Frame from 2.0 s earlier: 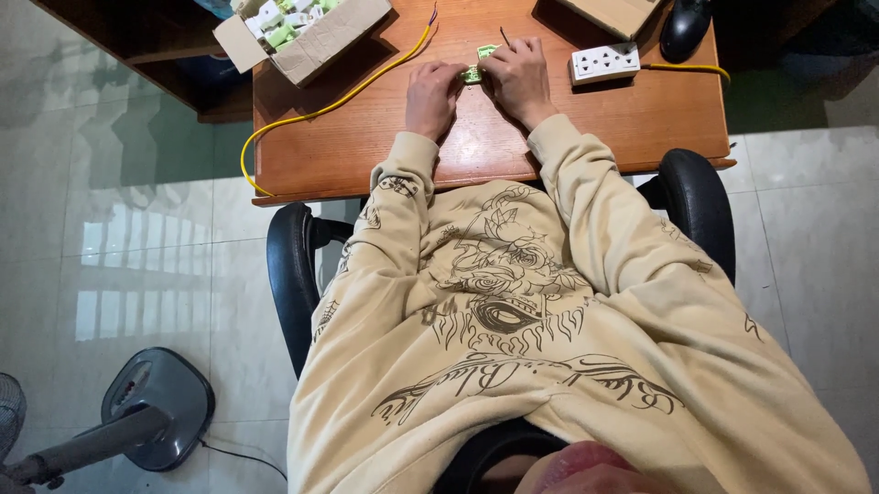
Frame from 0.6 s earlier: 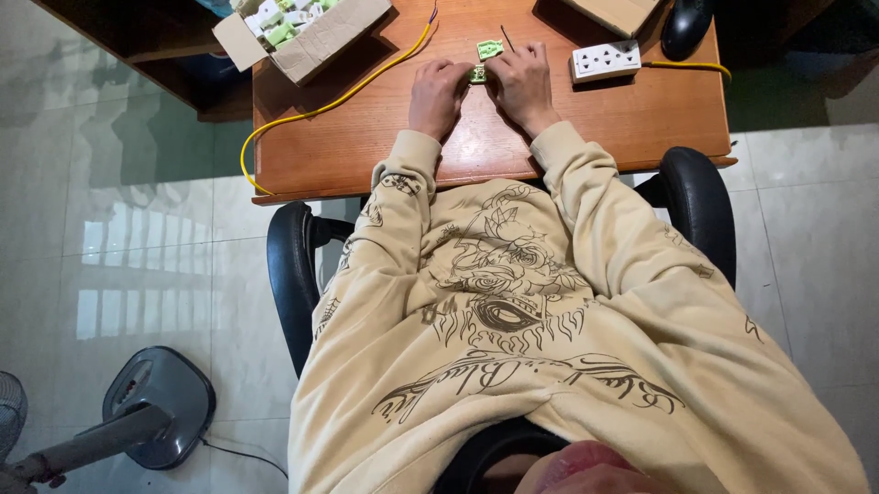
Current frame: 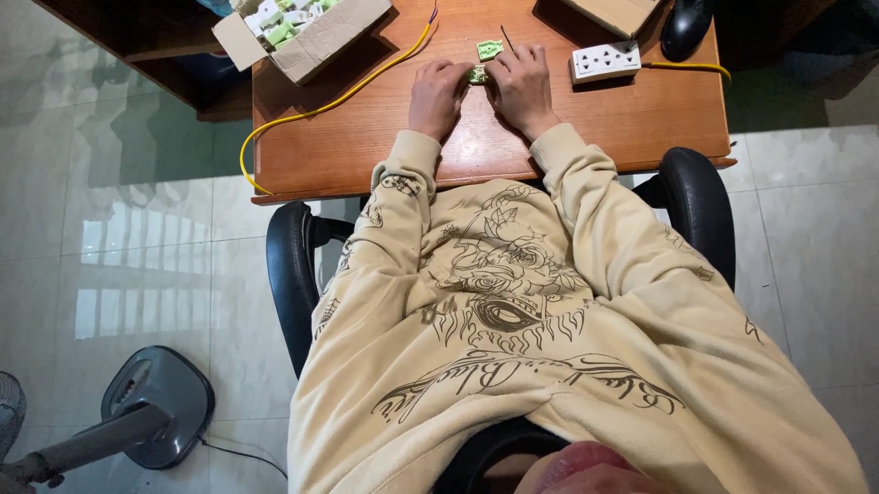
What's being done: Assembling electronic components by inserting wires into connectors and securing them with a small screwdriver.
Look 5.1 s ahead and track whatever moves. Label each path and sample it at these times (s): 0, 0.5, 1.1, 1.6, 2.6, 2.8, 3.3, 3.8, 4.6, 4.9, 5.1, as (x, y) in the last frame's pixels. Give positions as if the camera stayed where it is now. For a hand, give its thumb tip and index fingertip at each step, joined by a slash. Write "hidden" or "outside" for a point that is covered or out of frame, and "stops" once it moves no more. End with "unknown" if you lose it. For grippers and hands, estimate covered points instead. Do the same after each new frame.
green plug cover: (489, 49) (489, 49) (487, 47) (475, 38) (519, 54) (480, 46) (481, 66) (484, 65) (476, 68) (473, 69) (463, 64)
left hand: (463, 80)/(474, 65) (465, 83)/(473, 65) (485, 47)/(484, 27) (474, 38)/(464, 30) (508, 68)/(522, 31) (482, 68)/(486, 35) (471, 69)/(477, 60) (479, 75)/(475, 73) (473, 70)/(472, 72) (483, 87)/(461, 66) (476, 78)/(458, 69)
right hand: (486, 64)/(484, 64) (483, 69)/(483, 68) (495, 68)/(478, 53) (518, 63)/(501, 36) (507, 58)/(507, 61) (507, 59)/(501, 34) (508, 64)/(499, 32) (500, 65)/(494, 44) (501, 68)/(492, 48) (497, 66)/(488, 52) (472, 84)/(476, 71)

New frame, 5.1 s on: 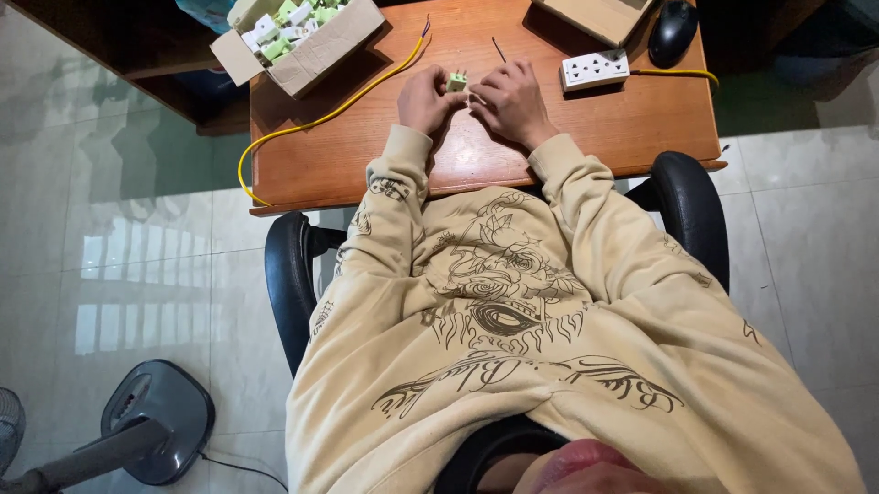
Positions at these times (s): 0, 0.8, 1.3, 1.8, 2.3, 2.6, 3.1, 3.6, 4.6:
green plug body with metal pins: (457, 82) (401, 63) (415, 64) (356, 64) (368, 82) (462, 90) (477, 90) (477, 98) (497, 93)
green plug cover: (457, 82) (400, 62) (416, 64) (356, 64) (369, 82) (462, 89) (478, 89) (478, 96) (497, 91)
small screwdriver with yellow and red handle: (499, 49) (499, 49) (498, 59) (527, 81) (559, 105) (524, 118) (493, 111) (495, 114) (514, 93)
left hand: (470, 95)/(452, 87) (411, 64)/(408, 62) (426, 70)/(421, 64) (370, 71)/(364, 60) (384, 94)/(377, 82) (472, 105)/(467, 92) (479, 111)/(481, 91) (482, 113)/(480, 95) (475, 114)/(471, 102)
right hand: (466, 101)/(469, 89) (491, 80)/(481, 65) (500, 84)/(500, 63) (532, 62)/(528, 37) (542, 91)/(540, 91) (509, 120)/(517, 112) (473, 99)/(473, 96) (472, 104)/(475, 99) (494, 83)/(494, 87)

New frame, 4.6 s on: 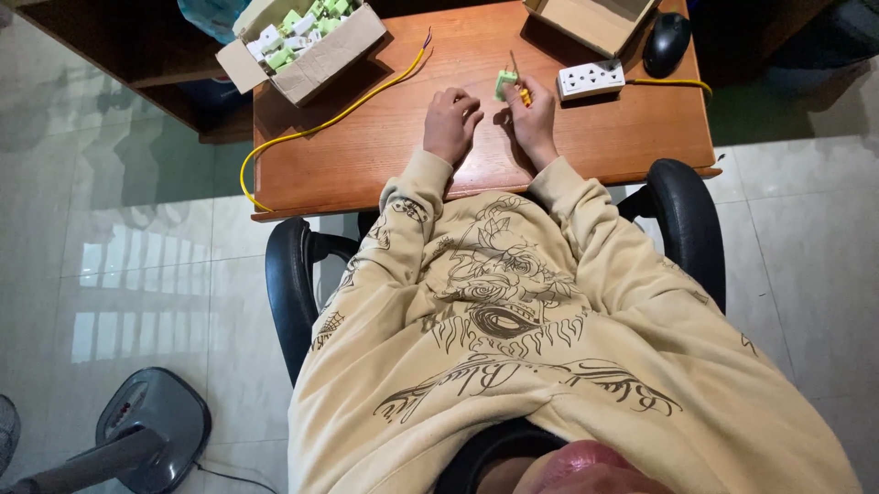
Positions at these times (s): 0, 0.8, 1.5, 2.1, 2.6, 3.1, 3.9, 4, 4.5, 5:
green plug body with metal pins: (505, 86) (494, 92) (479, 98) (489, 90) (486, 89) (482, 92) (446, 81) stops
green plug cover: (505, 86) (494, 92) (479, 98) (489, 90) (486, 89) (482, 92) (446, 81) stops
small screwdriver with yellow and red handle: (522, 88) (511, 92) (497, 101) (507, 91) (506, 93) (504, 95) (485, 95) stops
left hand: (482, 111)/(479, 99) (468, 98)/(460, 102) (474, 80)/(471, 68) (485, 93)/(477, 64) (488, 103)/(477, 68) (485, 107)/(486, 77) (452, 90)/(447, 66) stops
right hand: (502, 79)/(502, 83) (489, 90)/(491, 90) (476, 99)/(481, 99) (487, 86)/(490, 92) (482, 90)/(490, 85) (482, 93)/(490, 76) (488, 96)/(486, 88) (489, 96)/(486, 88) (502, 100)/(483, 88) (492, 96)/(489, 98)

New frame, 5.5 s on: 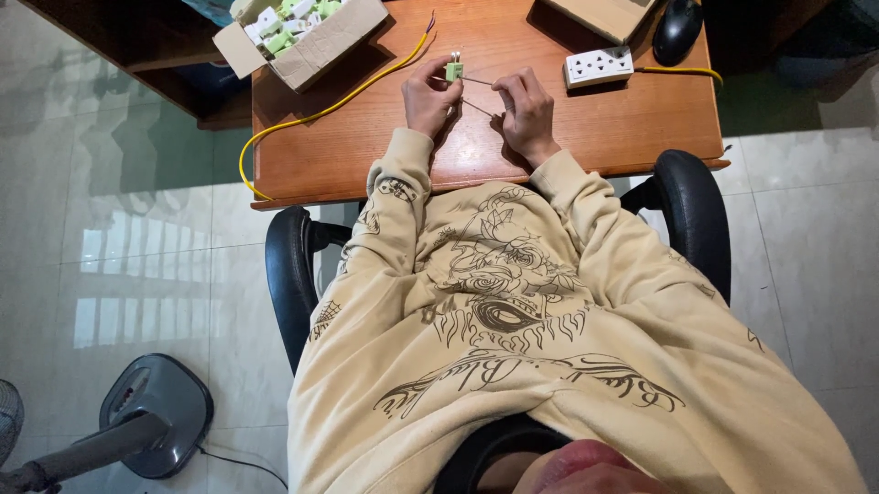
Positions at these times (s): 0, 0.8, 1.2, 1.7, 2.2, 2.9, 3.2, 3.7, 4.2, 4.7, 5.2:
right hand: (503, 85)/(495, 86) (493, 88)/(492, 73) (498, 80)/(508, 65) (499, 81)/(506, 63) (496, 79)/(507, 65) (497, 80)/(504, 68) (496, 81)/(505, 72) (500, 81)/(503, 64) (501, 84)/(508, 69) stops

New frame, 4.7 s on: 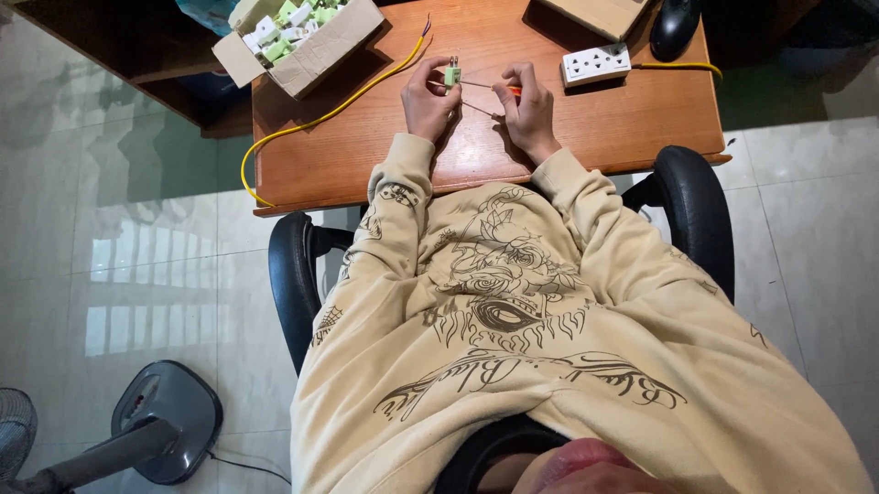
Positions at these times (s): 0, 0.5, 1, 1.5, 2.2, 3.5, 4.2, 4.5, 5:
right hand: (495, 82)/(505, 76) (496, 77)/(507, 73) (498, 76)/(505, 74) (496, 79)/(506, 72) (494, 80)/(508, 78) (492, 95)/(504, 64) (492, 101)/(504, 78) (488, 94)/(506, 93) (481, 76)/(501, 77)

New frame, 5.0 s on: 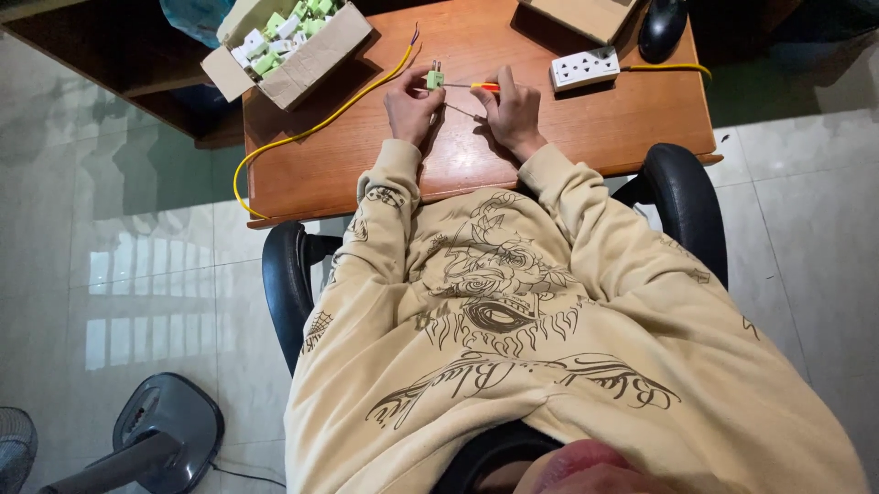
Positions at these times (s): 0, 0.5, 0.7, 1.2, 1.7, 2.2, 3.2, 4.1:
green plug body with metal pins: (434, 80) (434, 78) (425, 65) (460, 53) (546, 33) (559, 35) (565, 33) (559, 17)
green plug cover: (434, 80) (434, 78) (425, 65) (460, 53) (546, 33) (559, 35) (565, 33) (559, 17)
left hand: (442, 87)/(435, 67) (442, 88)/(434, 66) (435, 71)/(418, 52) (467, 57)/(455, 50) (457, 68)/(445, 47) (444, 69)/(432, 50) (456, 77)/(450, 62) (453, 81)/(449, 66)
right hand: (470, 83)/(490, 82) (472, 80)/(487, 79) (469, 83)/(468, 74) (461, 56)/(468, 46) (571, 33)/(566, 25) (583, 42)/(582, 34) (568, 46)/(573, 29) (563, 22)/(586, 18)

